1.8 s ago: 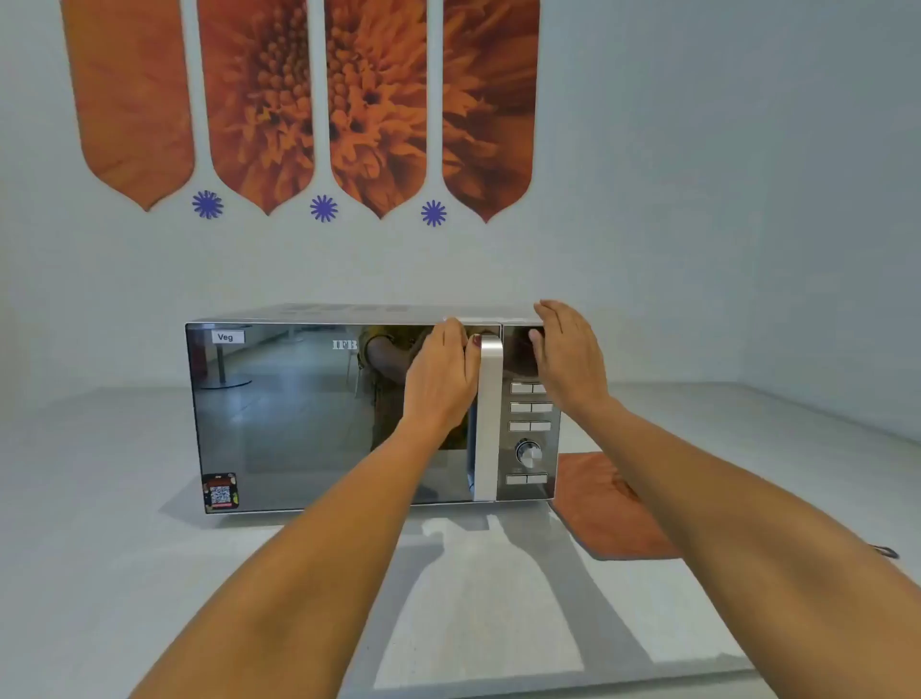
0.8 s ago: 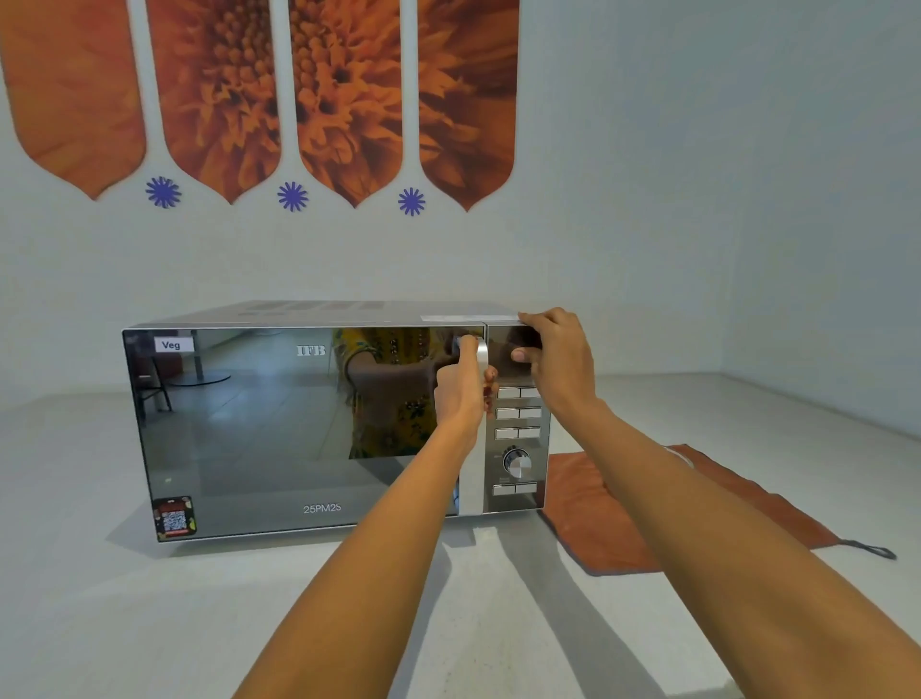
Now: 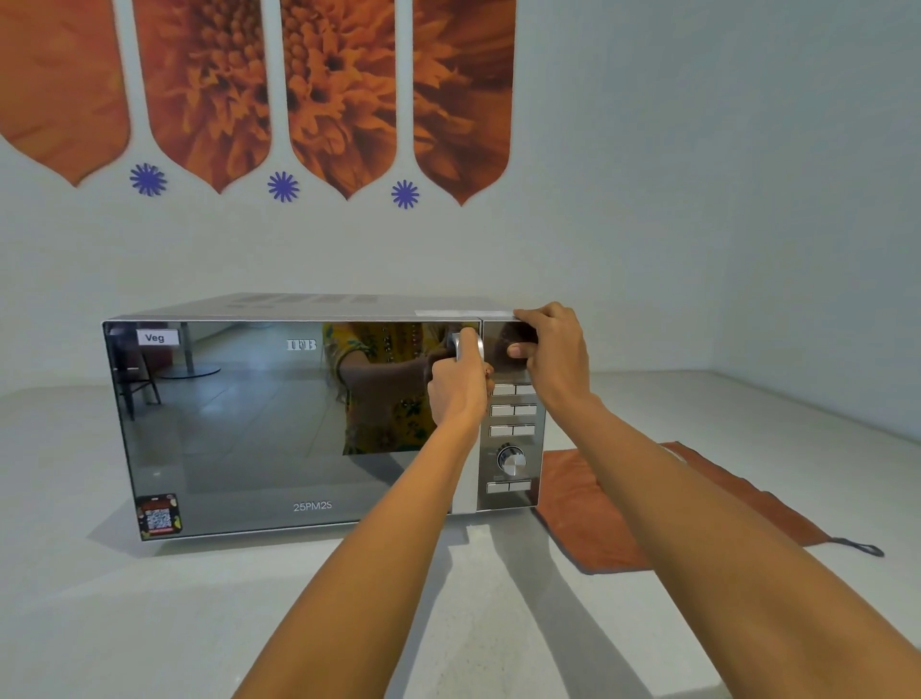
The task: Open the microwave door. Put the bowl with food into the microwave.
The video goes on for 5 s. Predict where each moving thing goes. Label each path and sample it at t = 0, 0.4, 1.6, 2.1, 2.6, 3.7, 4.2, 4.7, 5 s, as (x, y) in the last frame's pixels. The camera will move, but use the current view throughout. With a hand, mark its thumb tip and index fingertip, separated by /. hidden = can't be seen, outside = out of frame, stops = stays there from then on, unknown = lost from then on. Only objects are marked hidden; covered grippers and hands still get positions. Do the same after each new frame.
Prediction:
mirrored microwave door: (298, 425) (297, 426) (243, 497) (163, 603) (5, 600) outside outside stops
left hand: (464, 330)/(492, 369) (466, 329)/(496, 373) (343, 409)/(386, 527) outside unknown
right hand: (524, 341)/(517, 315) (521, 340)/(516, 318) (401, 329)/(391, 302) (128, 389)/(65, 386) outside outside (195, 480)/(184, 434) (525, 461)/(517, 431) (655, 474)/(641, 436)

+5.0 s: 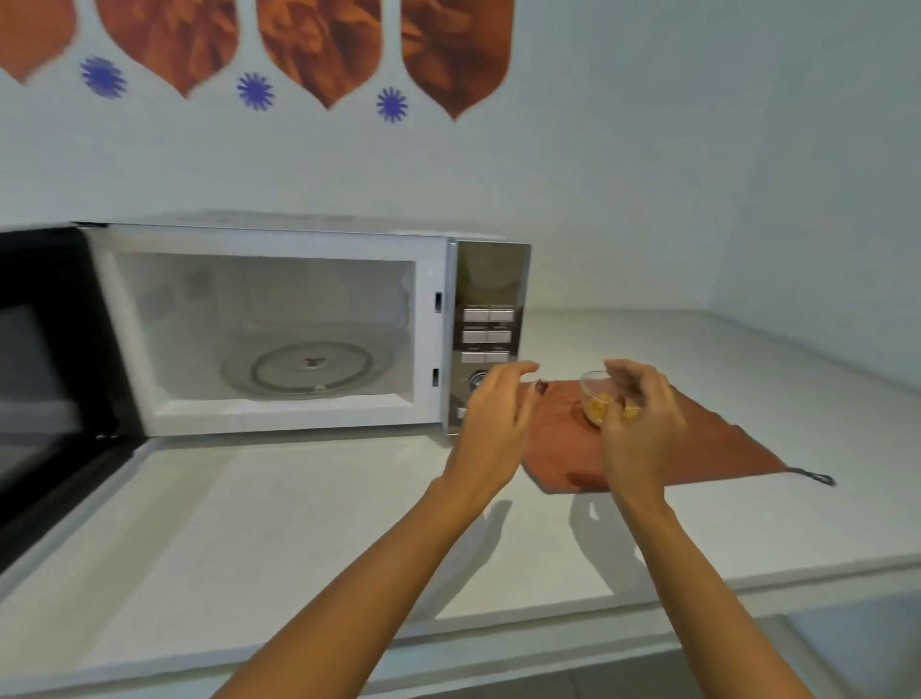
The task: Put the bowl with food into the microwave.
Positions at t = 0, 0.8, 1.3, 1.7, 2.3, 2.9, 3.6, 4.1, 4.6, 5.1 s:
glass bowl with yellow food: (607, 401) (617, 401) (618, 402) (618, 392) (493, 392) (324, 349) (305, 336) stops
left hand: (535, 382)/(540, 365) (585, 375)/(595, 390) (593, 389)/(603, 394) (588, 372)/(595, 380) (462, 374)/(474, 381) (293, 335)/(297, 350) (280, 326)/(282, 333) (280, 333)/(284, 340) (231, 312)/(274, 331) (236, 312)/(277, 330)
right hand: (622, 402)/(611, 363) (627, 413)/(652, 389) (630, 417)/(655, 395) (631, 411)/(662, 384) (508, 421)/(538, 372) (346, 364)/(367, 327) (324, 345)/(332, 326) (326, 348)/(333, 328) (360, 297)/(351, 325) (363, 302)/(346, 324)

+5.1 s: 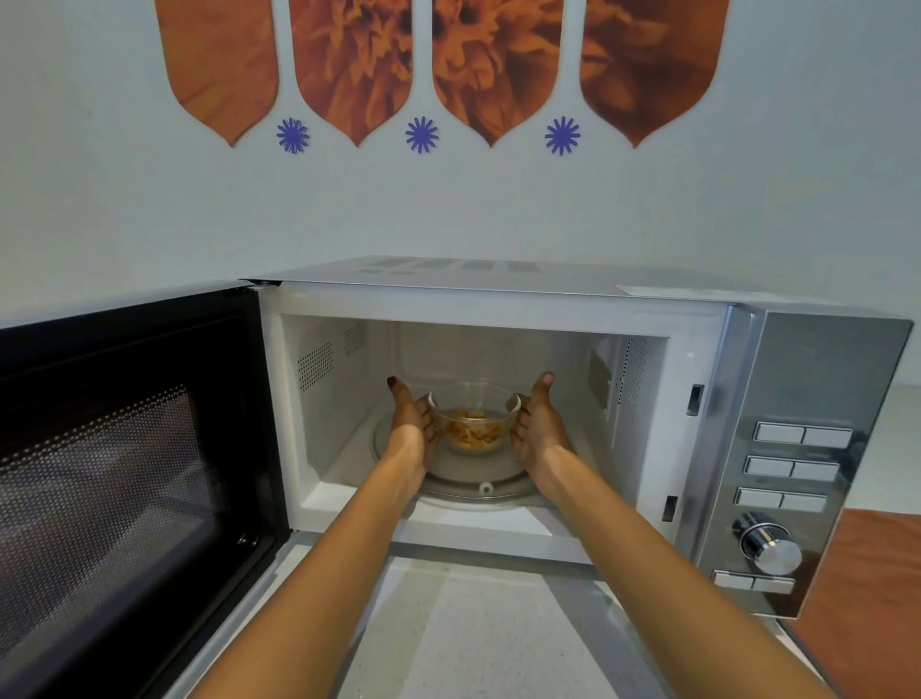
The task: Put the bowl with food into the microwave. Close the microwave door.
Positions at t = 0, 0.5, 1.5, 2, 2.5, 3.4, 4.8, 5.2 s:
mirrored microwave door: (118, 497) (118, 497) (118, 497) (118, 497) (104, 545) (396, 549) (433, 418) (427, 420)
left hand: (395, 377)/(432, 396) (391, 379)/(418, 395) (270, 528)/(341, 486) unknown
right hand: (543, 373)/(511, 394) (540, 370)/(525, 390) (542, 537)/(459, 497) unknown

